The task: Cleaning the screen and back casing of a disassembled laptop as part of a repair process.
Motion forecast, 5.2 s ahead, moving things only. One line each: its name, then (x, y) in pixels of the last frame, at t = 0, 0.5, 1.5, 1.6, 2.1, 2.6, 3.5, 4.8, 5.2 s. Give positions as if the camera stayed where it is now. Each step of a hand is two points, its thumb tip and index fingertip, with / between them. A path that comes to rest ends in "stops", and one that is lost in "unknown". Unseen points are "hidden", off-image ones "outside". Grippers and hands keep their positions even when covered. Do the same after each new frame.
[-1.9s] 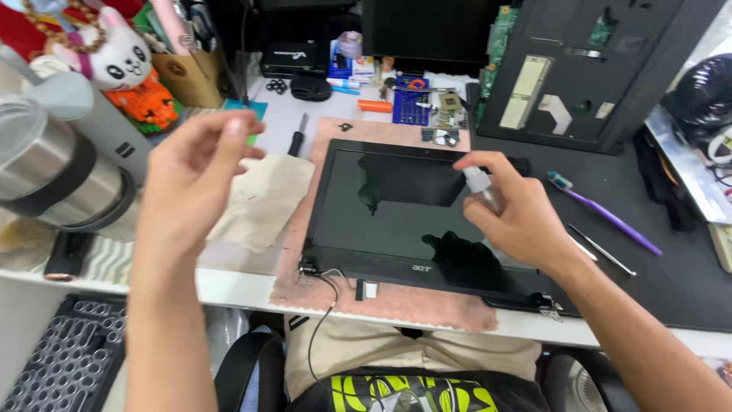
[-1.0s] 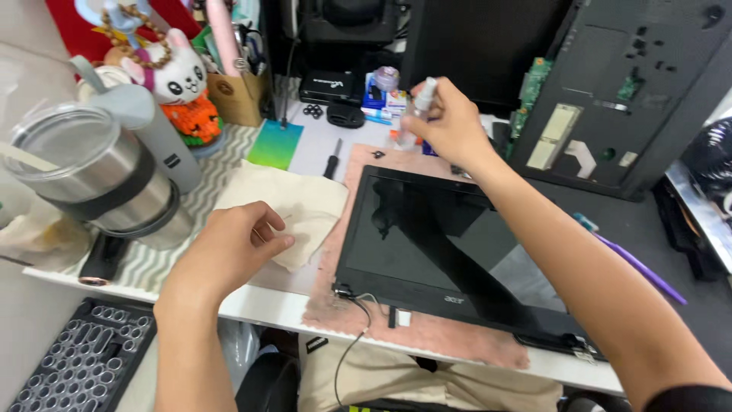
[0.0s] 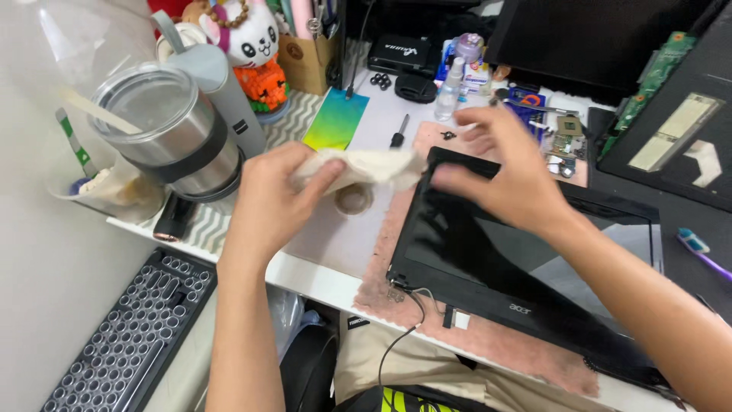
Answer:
cream cloth: (360, 168) (425, 191) (412, 253) (411, 252) (434, 263) (474, 316) (438, 279) (431, 321) (409, 285)
left hand: (338, 165)/(323, 181) (370, 119)/(405, 156) (369, 247)/(368, 228) (376, 262)/(367, 231) (370, 270)/(374, 259) (415, 242)/(435, 258) (381, 335)/(383, 226) (405, 257)/(415, 277) (356, 226)/(383, 259)
right hand: (438, 177)/(460, 114) (534, 154)/(434, 169) (441, 239)/(435, 225) (442, 232)/(435, 225) (498, 262)/(480, 269) (541, 270)/(509, 318) (434, 219)/(431, 231) (492, 274)/(460, 245) (475, 265)/(440, 256)

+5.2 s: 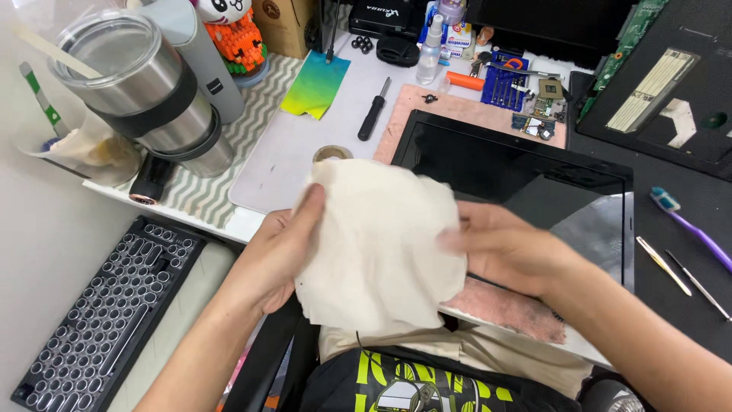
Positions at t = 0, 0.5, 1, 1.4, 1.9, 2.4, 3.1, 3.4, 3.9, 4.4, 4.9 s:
cream cloth: (381, 246) (383, 248) (397, 268) (373, 233) (267, 231) (326, 66) (322, 93) stops
blue-green-yellow microfiber cloth with white back: (316, 85) (316, 85) (316, 85) (316, 85) (307, 74) (463, 87) (526, 171) (524, 185) (519, 191) (509, 302) (159, 323)
left hand: (324, 185)/(353, 219) (348, 239)/(343, 228) (300, 287)/(325, 278) (345, 215)/(351, 224) (235, 214)/(226, 220) (296, 45)/(303, 52) (511, 190)/(522, 167) (465, 199)/(473, 190) (468, 229)/(454, 184) (523, 310)/(508, 242) (151, 276)/(147, 247)
right hand: (444, 224)/(413, 218) (434, 208)/(415, 215) (467, 247)/(448, 257) (413, 146)/(389, 166) (309, 104)/(312, 108) (484, 64)/(481, 74) (558, 146)/(534, 153) (566, 154)/(525, 148) (570, 148)/(574, 172) (475, 234)/(524, 260) (401, 256)/(384, 226)

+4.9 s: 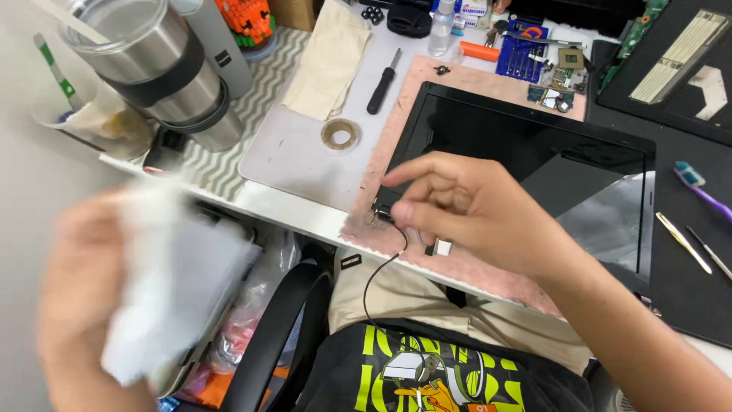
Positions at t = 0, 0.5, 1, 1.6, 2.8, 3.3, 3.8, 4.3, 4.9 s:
blue-green-yellow microfiber cloth with white back: (166, 280) (257, 228) (622, 188) (669, 194) (615, 128) (466, 87) (491, 90) (624, 136) (603, 155)
left hand: (158, 237)/(153, 208) (202, 185)/(214, 208) (598, 269)/(610, 215) (525, 293)/(515, 258) (395, 237)/(386, 198) (332, 226)/(326, 196) (363, 243)/(370, 205) (371, 248)/(380, 214) (380, 238)/(388, 204)
right hand: (399, 217)/(383, 189) (423, 213)/(403, 216) (667, 182)/(621, 170) (583, 253)/(595, 196) (586, 178)/(573, 145) (424, 149)/(424, 109) (434, 140)/(441, 105) (568, 178)/(577, 137) (548, 231)/(548, 173)

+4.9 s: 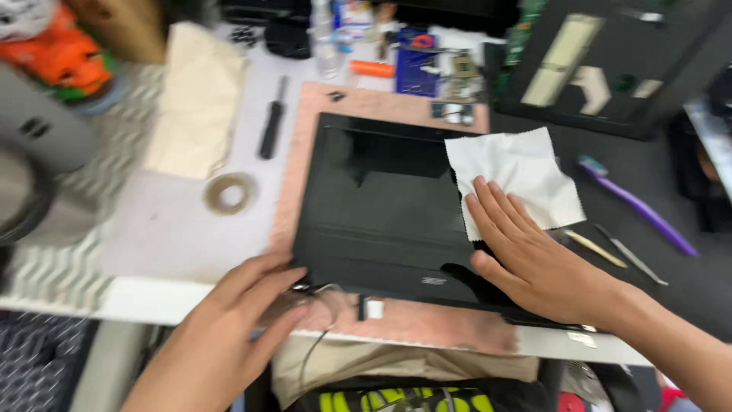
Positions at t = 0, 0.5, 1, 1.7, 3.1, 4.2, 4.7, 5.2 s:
blue-green-yellow microfiber cloth with white back: (512, 183) (345, 160) (355, 234) (563, 265) (427, 155) (559, 252) (363, 240) (298, 204)
left hand: (299, 315)/(301, 271) (299, 316)/(284, 277) (298, 318)/(262, 250) (301, 316)/(304, 279) (308, 310)/(297, 284) (305, 304)/(299, 281) (248, 346)/(261, 333) (283, 328)/(289, 293)
right hand: (476, 259)/(464, 196) (304, 240)/(303, 182) (373, 353)/(328, 284) (537, 396)/(524, 284) (401, 241)/(387, 174) (598, 350)/(534, 289) (386, 342)/(343, 290) (321, 258)/(289, 239)

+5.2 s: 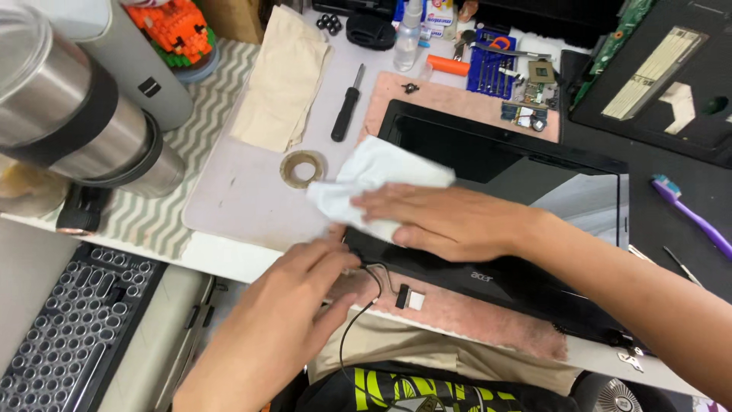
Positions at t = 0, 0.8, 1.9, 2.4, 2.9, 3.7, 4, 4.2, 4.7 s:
blue-green-yellow microfiber cloth with white back: (377, 185) (546, 150) (626, 273) (504, 162) (461, 210) (639, 207) (530, 214) (525, 231) (654, 203)
left hand: (352, 298)/(359, 267) (350, 274)/(351, 265) (357, 282)/(358, 271) (358, 284)/(357, 275) (351, 282)/(354, 269) (469, 353)/(478, 328) (539, 396)/(537, 383) (541, 385)/(546, 372) (622, 364)/(649, 321)
right hand: (395, 238)/(361, 217) (516, 205)/(517, 149) (671, 358)/(604, 315) (493, 224)/(465, 179) (465, 290)/(433, 237) (674, 234)/(661, 221) (540, 273)/(524, 273) (592, 243)/(568, 248) outside

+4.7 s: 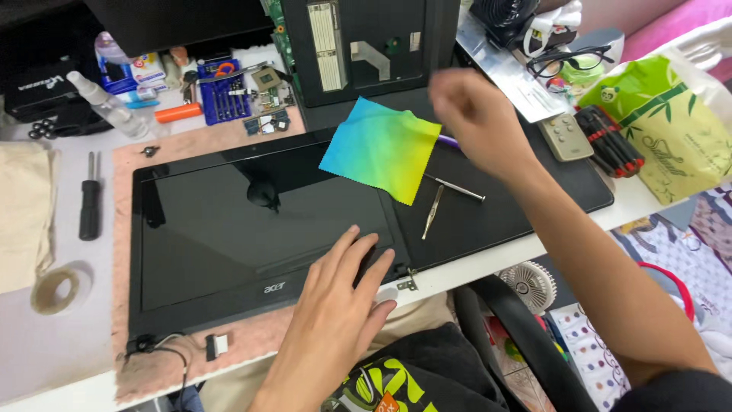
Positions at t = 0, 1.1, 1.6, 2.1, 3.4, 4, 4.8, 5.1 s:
blue-green-yellow microfiber cloth with white back: (381, 149) (381, 149) (381, 149) (374, 151) (265, 188) (294, 194) (436, 152) (352, 188)
purple toothbrush: (448, 141) (450, 140) (481, 146) (498, 159) stops
thin metal screwdriver: (455, 187) (437, 153) hidden hidden (475, 152) stops
left hand: (390, 301)/(391, 255) (410, 278)/(414, 250) (411, 283)/(407, 226) (423, 282)/(412, 222) (398, 265)/(407, 230) (408, 281)/(407, 227) (332, 267)/(298, 212) (261, 293)/(232, 277)
right hand: (440, 102)/(434, 99) (445, 157)/(450, 151) (486, 163)/(490, 157) (404, 181)/(401, 162) (267, 239)/(256, 226) (358, 222)/(299, 234) (456, 116)/(438, 112) (377, 209)/(378, 198)

